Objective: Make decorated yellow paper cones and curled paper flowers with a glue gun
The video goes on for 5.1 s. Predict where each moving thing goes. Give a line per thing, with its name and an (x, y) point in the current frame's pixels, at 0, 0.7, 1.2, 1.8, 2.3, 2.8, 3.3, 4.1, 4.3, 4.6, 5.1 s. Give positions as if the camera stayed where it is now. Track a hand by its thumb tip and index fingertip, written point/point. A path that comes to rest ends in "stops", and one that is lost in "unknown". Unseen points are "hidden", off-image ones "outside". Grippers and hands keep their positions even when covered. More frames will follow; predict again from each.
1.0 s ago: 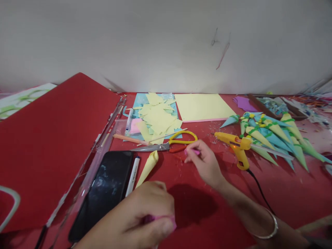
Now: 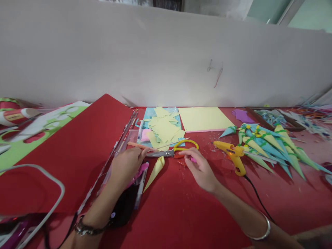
plastic bag of pink clay: (129, 182) (123, 186) stops
yellow paper cone: (155, 172) (155, 172) (155, 172) (155, 172) (155, 172) (155, 172) (155, 172) (155, 172) (161, 165) (164, 164) (171, 169)
pink clay ball: (193, 160) hidden hidden hidden (183, 211) (177, 200) (184, 190) (192, 178) (189, 169) (186, 160) (186, 158)
right hand: (187, 158)/(179, 155) (168, 212)/(170, 167) (154, 231)/(155, 181) (155, 232)/(156, 176) (168, 218)/(167, 167) (166, 205)/(159, 166) (160, 214)/(152, 177) (182, 179)/(180, 177) (186, 164)/(182, 166) (183, 165)/(180, 157) (186, 161)/(182, 154)

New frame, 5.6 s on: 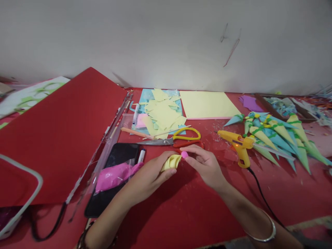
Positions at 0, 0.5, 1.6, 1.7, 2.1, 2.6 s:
plastic bag of pink clay: (115, 176) (115, 176) (115, 176) (115, 176) (124, 170) (163, 172)
left hand: (177, 168)/(181, 159) (178, 168)/(183, 156) (174, 170)/(175, 152) (161, 171)/(160, 145) (136, 173)/(135, 157) (168, 174)/(175, 165)
right hand: (185, 157)/(179, 151) (182, 160)/(177, 154) (182, 157)/(179, 154) (183, 153)/(180, 153) (186, 153)/(181, 147) (178, 169)/(173, 164)

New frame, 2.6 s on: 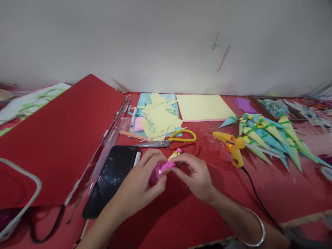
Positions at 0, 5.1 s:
plastic bag of pink clay: (158, 172) (143, 173)
left hand: (164, 175)/(170, 166) (182, 191)/(188, 185)
right hand: (173, 169)/(169, 165) (184, 155)/(183, 158)

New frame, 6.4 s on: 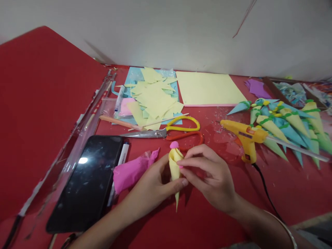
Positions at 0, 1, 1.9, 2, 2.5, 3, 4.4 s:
plastic bag of pink clay: (133, 172) (133, 172) (160, 176) (160, 178) (157, 184) (131, 173) (131, 173)
yellow paper cone: (176, 170) (180, 166) (173, 174) (173, 174) (173, 174) (181, 158) (181, 160)
pink clay ball: (174, 145) (187, 146) (187, 146) (187, 146) (187, 146) (186, 146) (189, 136)
left hand: (189, 179)/(188, 165) (182, 178)/(179, 155) (171, 175)/(167, 184) (172, 175)/(164, 191) (168, 166)/(163, 184) (186, 178)/(182, 156) (184, 174)/(187, 157)
right hand: (181, 169)/(176, 165) (193, 151)/(187, 144) (179, 171)/(171, 160) (177, 172)/(170, 165) (186, 161)/(183, 164) (188, 158)/(191, 161) (195, 153)/(189, 152)

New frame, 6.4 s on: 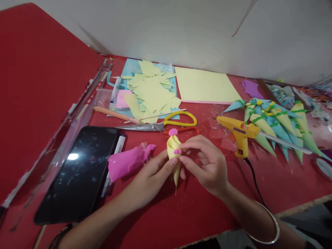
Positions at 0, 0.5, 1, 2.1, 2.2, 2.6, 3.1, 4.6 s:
plastic bag of pink clay: (128, 163) (128, 163) (128, 163) (163, 162) (161, 160) (148, 162) (130, 166) (130, 166)
yellow paper cone: (175, 158) (175, 157) (172, 165) (172, 165) (172, 165) (172, 165) (170, 146) (175, 159)
left hand: (179, 157)/(187, 166) (181, 160)/(185, 159) (155, 154)/(151, 145) (170, 163)/(168, 167) (166, 160)/(161, 165) (168, 151)/(164, 141) (166, 151)/(165, 132) (182, 163)/(183, 151)
right hand: (181, 157)/(178, 149) (188, 151)/(182, 146) (186, 146)/(179, 142) (182, 149)/(180, 153) (195, 137)/(193, 140) (186, 145)/(189, 149) (195, 137)/(193, 139) (181, 154)/(175, 152)

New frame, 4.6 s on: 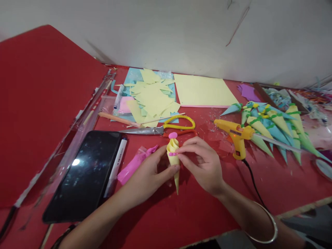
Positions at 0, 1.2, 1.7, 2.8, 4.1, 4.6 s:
plastic bag of pink clay: (133, 167) (133, 167) (148, 148) (154, 184) (126, 164) (126, 164)
yellow paper cone: (174, 160) (165, 157) (172, 157) (172, 157) (170, 150) (173, 149)
pink clay ball: (173, 136) (165, 138) (164, 137) (164, 137) (159, 134) (178, 133)
left hand: (181, 165)/(182, 153) (166, 157)/(159, 134) (147, 150)/(146, 151) (173, 160)/(171, 168) (169, 161)/(168, 165) (170, 162)/(166, 167)
right hand: (180, 155)/(174, 153) (180, 150)/(174, 147) (182, 149)/(176, 149) (176, 166)/(169, 165) (178, 151)/(175, 155) (174, 161)/(172, 168)

